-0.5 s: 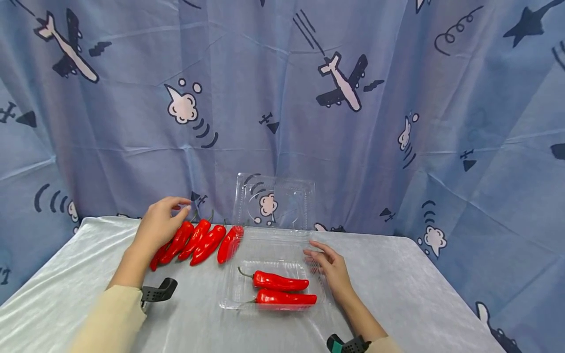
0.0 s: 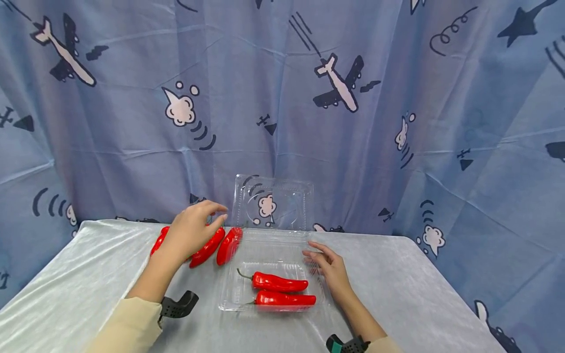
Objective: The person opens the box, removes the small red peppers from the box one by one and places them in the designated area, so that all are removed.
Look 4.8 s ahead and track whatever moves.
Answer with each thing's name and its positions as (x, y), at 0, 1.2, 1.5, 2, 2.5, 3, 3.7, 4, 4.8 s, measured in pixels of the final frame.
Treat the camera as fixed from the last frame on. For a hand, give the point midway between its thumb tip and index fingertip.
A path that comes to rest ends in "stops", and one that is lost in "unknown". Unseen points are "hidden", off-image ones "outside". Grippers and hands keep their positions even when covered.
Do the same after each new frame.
red pepper: (278, 284) (278, 284) (278, 284) (279, 284) (283, 284) (283, 281) (278, 277) (273, 269) (254, 262)
left hand: (237, 216) (272, 262) (274, 267) (274, 274) (275, 278) (277, 274) (273, 265) (270, 260) (262, 245)

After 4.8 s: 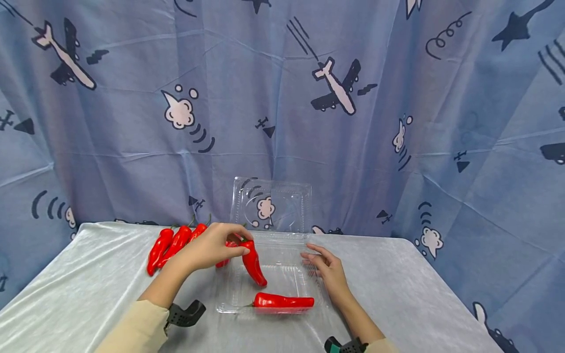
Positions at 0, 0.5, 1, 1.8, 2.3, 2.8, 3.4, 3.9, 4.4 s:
red pepper: (252, 264) (241, 262) (249, 272) (250, 272) (243, 255) (223, 235) (200, 221) (175, 216) (154, 218)
left hand: (260, 247) (256, 242) (265, 249) (267, 254) (255, 238) (234, 220) (208, 209) (187, 204) (169, 203)

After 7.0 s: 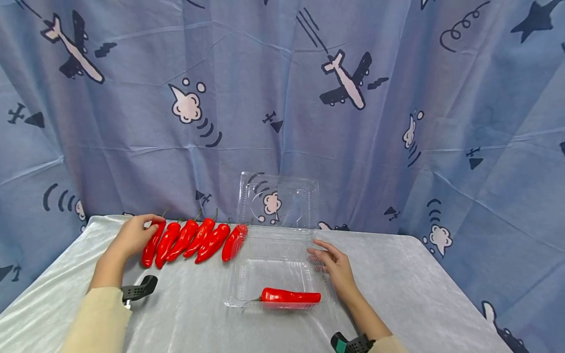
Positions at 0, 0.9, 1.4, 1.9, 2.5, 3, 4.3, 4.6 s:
red pepper: (289, 297) (289, 297) (289, 297) (289, 297) (289, 297) (294, 298) (292, 285) (292, 283)
left hand: (171, 224) (175, 227) (178, 220) (220, 214) (281, 257) (291, 293) (291, 281) (291, 279)

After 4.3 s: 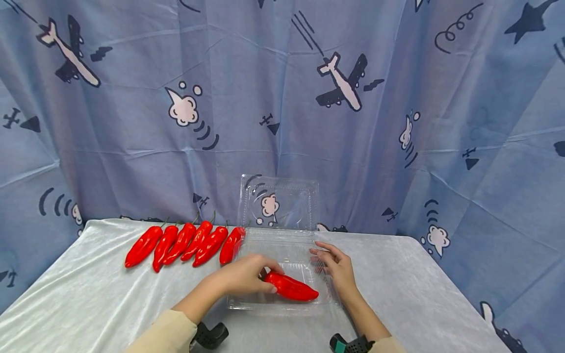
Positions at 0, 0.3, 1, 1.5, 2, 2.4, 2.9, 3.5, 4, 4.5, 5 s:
red pepper: (290, 287) (290, 285) (275, 273) (258, 253) (239, 241) (216, 230) (188, 219) (161, 216) (144, 217) (145, 220) (133, 222)
left hand: (289, 283) (288, 281) (283, 259) (266, 239) (251, 225) (231, 212) (202, 200) (178, 198) (162, 199) (163, 203) (153, 203)

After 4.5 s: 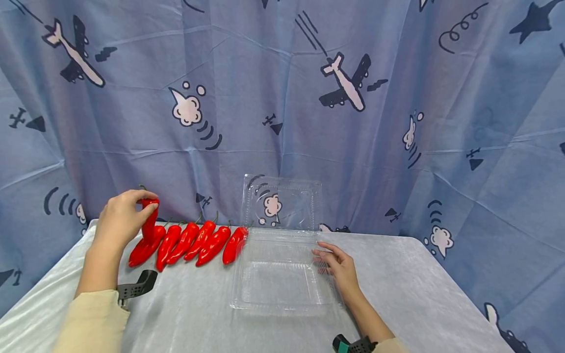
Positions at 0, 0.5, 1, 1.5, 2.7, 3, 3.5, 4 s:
red pepper: (148, 220) (137, 221) (136, 230) (134, 233) (136, 233) (137, 232) (139, 231) hidden
left hand: (167, 202) (157, 203) (158, 210) (157, 212) (157, 227) (158, 227) (159, 226) (171, 218)

